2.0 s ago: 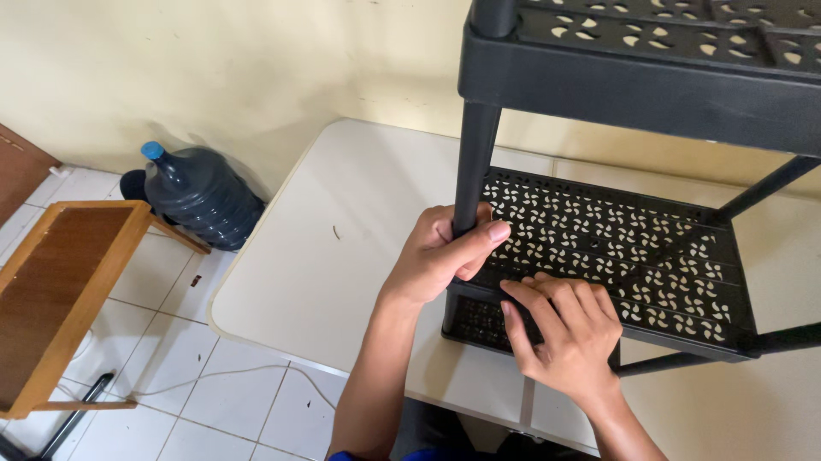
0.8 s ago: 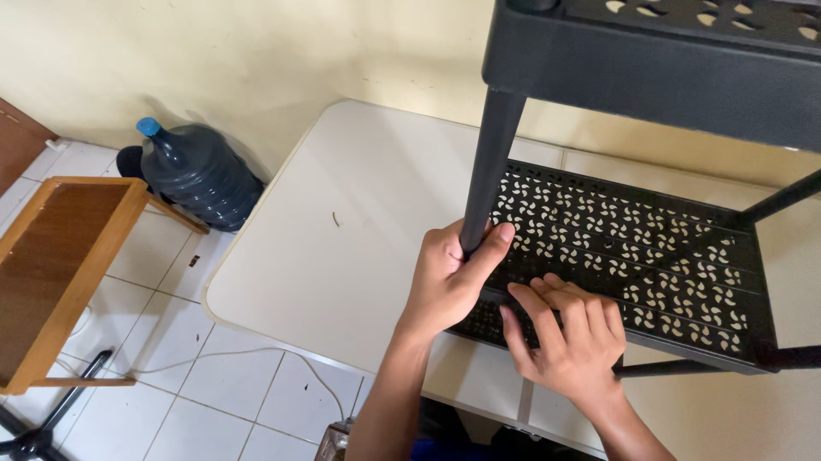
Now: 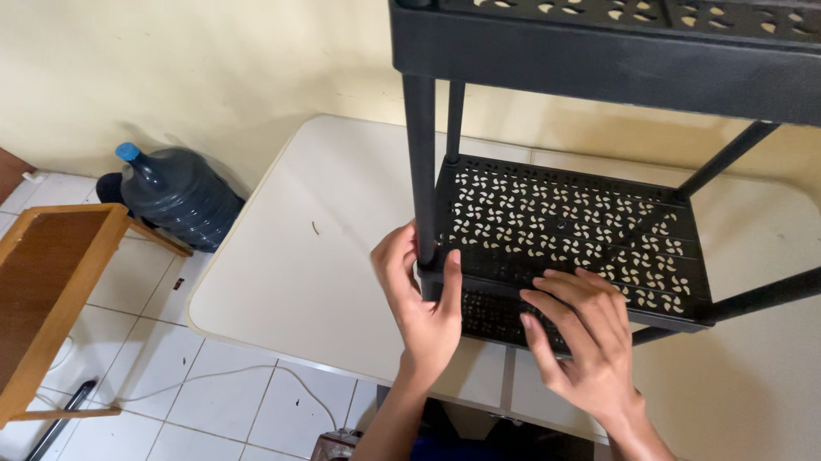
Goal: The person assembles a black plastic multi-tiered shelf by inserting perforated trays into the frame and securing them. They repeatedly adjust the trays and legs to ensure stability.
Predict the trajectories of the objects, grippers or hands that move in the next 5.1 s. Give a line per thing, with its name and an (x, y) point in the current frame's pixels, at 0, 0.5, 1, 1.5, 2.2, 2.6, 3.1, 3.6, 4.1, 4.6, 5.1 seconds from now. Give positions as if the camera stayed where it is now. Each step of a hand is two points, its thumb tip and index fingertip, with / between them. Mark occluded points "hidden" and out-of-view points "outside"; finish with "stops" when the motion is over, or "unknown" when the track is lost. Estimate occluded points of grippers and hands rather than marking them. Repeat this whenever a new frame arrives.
black plastic multi-tiered shelf: (571, 230) (555, 221) (527, 223) (532, 214) (534, 218) (530, 215) (511, 213) (516, 214) (512, 210) (511, 206) (520, 204)
left hand: (454, 254)/(421, 229) (570, 290)/(567, 274) (563, 297)/(552, 272) (565, 293)/(554, 267) (565, 293)/(560, 258) (557, 307)/(566, 283) (539, 303)/(550, 285) (538, 305)/(547, 279) (510, 319)/(518, 295) (502, 330)/(509, 304) (507, 328)/(511, 300)
right hand: (527, 313)/(528, 293) (723, 334)/(776, 334) (711, 341)/(659, 301) (672, 336)/(662, 308) (672, 318)/(672, 290) (637, 329)/(674, 299) (590, 334)/(594, 330) (587, 324)/(587, 318) (576, 321)/(578, 306) (586, 312)/(587, 304) (593, 316)/(615, 303)

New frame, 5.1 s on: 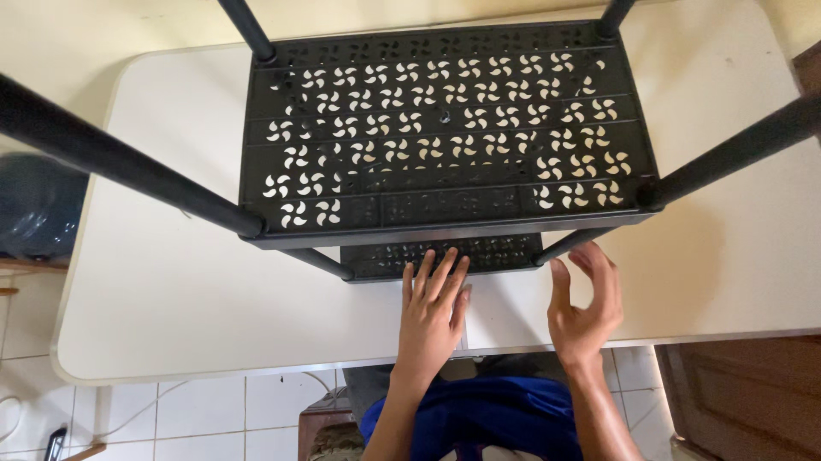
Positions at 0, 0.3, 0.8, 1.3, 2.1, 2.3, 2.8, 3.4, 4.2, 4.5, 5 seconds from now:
black plastic multi-tiered shelf: (446, 141) (484, 130) (549, 132) (552, 133) (548, 146) (555, 145) (556, 148) (554, 237) (559, 250) (565, 256) (557, 259)
left hand: (468, 291)/(466, 260) (450, 289)/(447, 270) (390, 275)/(380, 250) (393, 270)/(386, 246) (384, 277)/(374, 254) (391, 278)/(384, 256) (389, 284)/(380, 263) (348, 355)/(312, 313) (380, 354)/(376, 312) (384, 358)/(376, 317) (395, 375)/(385, 337)
right hand: (557, 260)/(580, 242) (508, 291)/(507, 271) (455, 304)/(449, 276) (456, 299)/(448, 272) (453, 310)/(442, 280) (458, 315)/(447, 285) (454, 318)/(445, 288) (472, 404)/(458, 384) (460, 371)/(447, 342) (463, 371)/(450, 346) (466, 375)/(456, 346)

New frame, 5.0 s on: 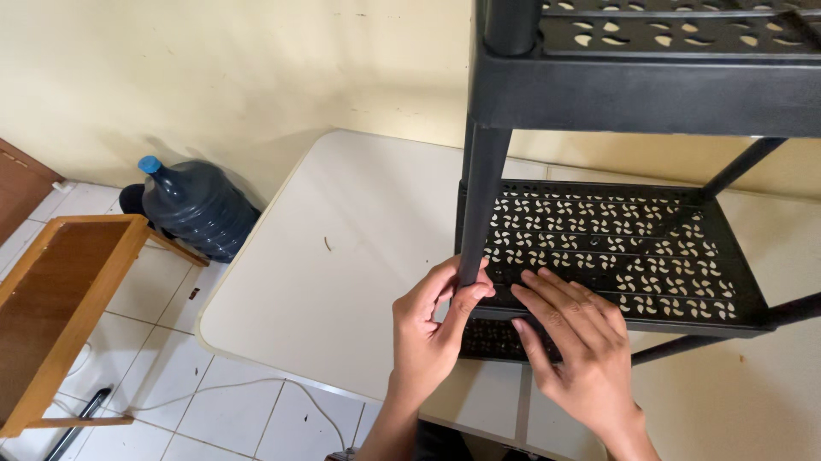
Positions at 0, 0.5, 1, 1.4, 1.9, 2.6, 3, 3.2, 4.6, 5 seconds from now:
black plastic multi-tiered shelf: (600, 237) (597, 239) (613, 237) (638, 231) (660, 200) (584, 224) (554, 215) (551, 224) (633, 284) (605, 283)
left hand: (481, 283)/(480, 260) (459, 297)/(482, 278) (515, 347)/(494, 344) (464, 216)/(446, 207) (461, 178)/(484, 205) (425, 328)/(451, 333) (441, 299)/(439, 286) (455, 294)/(448, 276) (512, 365)/(511, 320) (502, 366)/(503, 360)
right hand: (519, 320)/(520, 287) (521, 336)/(523, 301) (549, 336)/(556, 308) (545, 326)/(535, 279) (608, 354)/(586, 294) (592, 393)/(585, 366) (555, 375)/(571, 352) (546, 357)/(556, 337) (609, 369)/(605, 369) (634, 363)/(615, 370)

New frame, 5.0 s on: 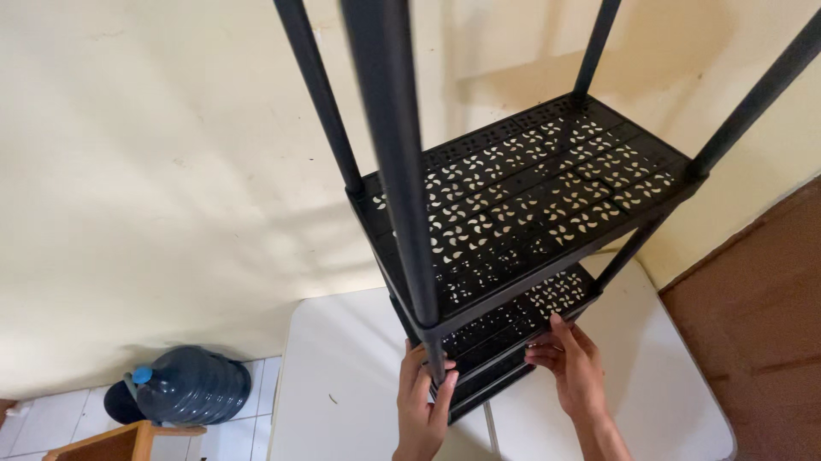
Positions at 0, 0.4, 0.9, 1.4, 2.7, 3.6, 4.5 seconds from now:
black plastic multi-tiered shelf: (507, 262) (475, 260) (473, 261) (499, 277) (507, 259) (430, 253) (515, 245)
left hand: (453, 374)/(452, 368) (391, 359)/(395, 351) (382, 359)/(388, 352) (408, 352)/(378, 331) (393, 331)/(383, 290) (337, 285)/(323, 268) (445, 310)/(432, 301)
right hand: (558, 318)/(547, 330) (514, 328)/(504, 337) (514, 340)/(507, 354) (564, 343)/(571, 324) (475, 316)/(479, 287) (412, 294)/(403, 269) (494, 314)/(489, 294)

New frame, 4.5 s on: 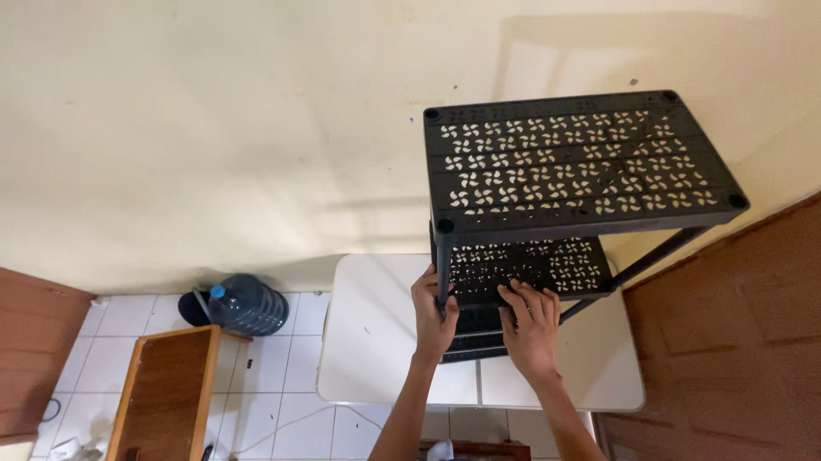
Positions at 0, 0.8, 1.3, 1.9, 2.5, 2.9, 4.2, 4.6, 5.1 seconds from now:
black plastic multi-tiered shelf: (539, 243) (500, 250) (489, 254) (488, 267) (491, 269) (486, 267) (465, 262) (468, 262) (474, 263)
left hand: (455, 295)/(444, 283) (429, 298)/(420, 276) (407, 291)/(397, 280) (366, 248)/(386, 277) (378, 267)/(391, 295) (372, 272)/(382, 304) (525, 307)/(494, 268) (524, 301)/(494, 260) (532, 300)/(500, 261)
right hand: (504, 307)/(503, 287) (617, 261)/(630, 250) (637, 236)/(612, 258) (627, 256)/(606, 265) (644, 258)/(608, 274) (628, 266)/(597, 276) (596, 306)/(576, 322) (601, 289)/(568, 301) (611, 284)/(576, 286)

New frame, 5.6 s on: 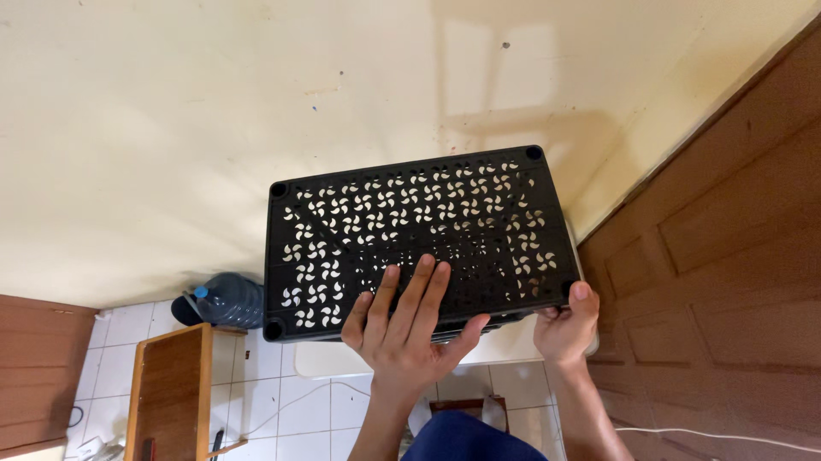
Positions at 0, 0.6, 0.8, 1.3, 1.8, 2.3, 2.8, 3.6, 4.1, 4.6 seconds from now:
black plastic multi-tiered shelf: (421, 250) (423, 254) (444, 250) (522, 259) (590, 250) (589, 248) (569, 249) (500, 265) (485, 277) (457, 281)
left hand: (484, 310)/(441, 268) (453, 309)/(439, 275) (440, 343)/(439, 317) (379, 290)/(393, 286) (463, 316)/(478, 322) (469, 321)/(474, 354) (438, 305)/(452, 336) (459, 312)/(448, 272) (439, 330)/(431, 294) (439, 336)/(414, 291)
right hand: (583, 285)/(559, 293) (579, 272)/(606, 248) (470, 291)/(465, 271) (446, 310)/(463, 285) (486, 306)/(470, 273) (494, 304)/(476, 275) (476, 321)/(473, 287) (500, 321)/(503, 280) (518, 302)/(519, 276) (565, 296)/(569, 273)

